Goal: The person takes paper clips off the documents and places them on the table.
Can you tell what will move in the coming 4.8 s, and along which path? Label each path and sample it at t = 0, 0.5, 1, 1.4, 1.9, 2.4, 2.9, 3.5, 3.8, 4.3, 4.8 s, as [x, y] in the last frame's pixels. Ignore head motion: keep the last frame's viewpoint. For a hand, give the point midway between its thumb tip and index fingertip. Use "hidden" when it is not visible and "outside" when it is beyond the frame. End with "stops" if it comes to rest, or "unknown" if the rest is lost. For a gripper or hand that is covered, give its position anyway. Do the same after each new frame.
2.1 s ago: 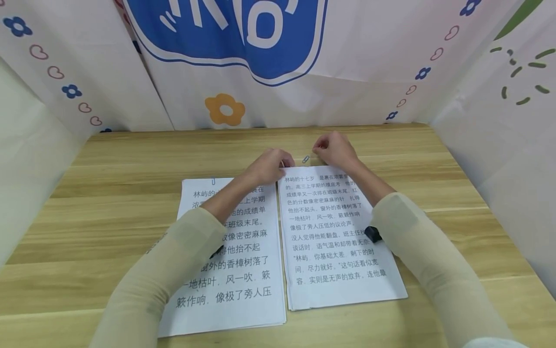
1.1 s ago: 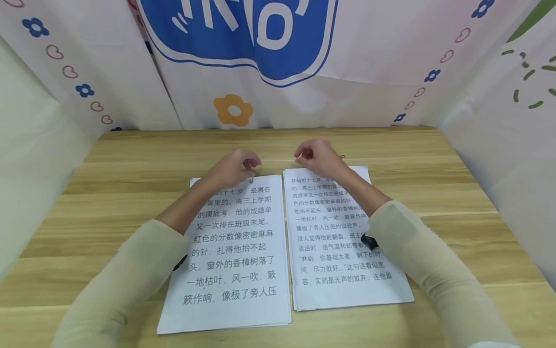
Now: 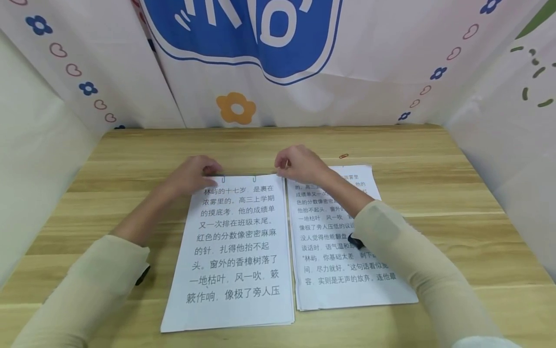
left hand: [212, 177] [207, 177] [206, 177] [206, 175] [205, 172] [204, 171] [204, 169] [227, 162] [237, 164] [243, 165] [243, 166]

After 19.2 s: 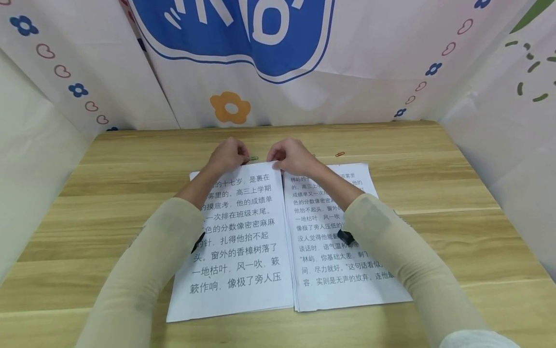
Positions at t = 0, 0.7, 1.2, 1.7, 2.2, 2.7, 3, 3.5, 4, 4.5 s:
left hand: [240, 159] [241, 159] [239, 158] [231, 159] [223, 162] [213, 165] stops

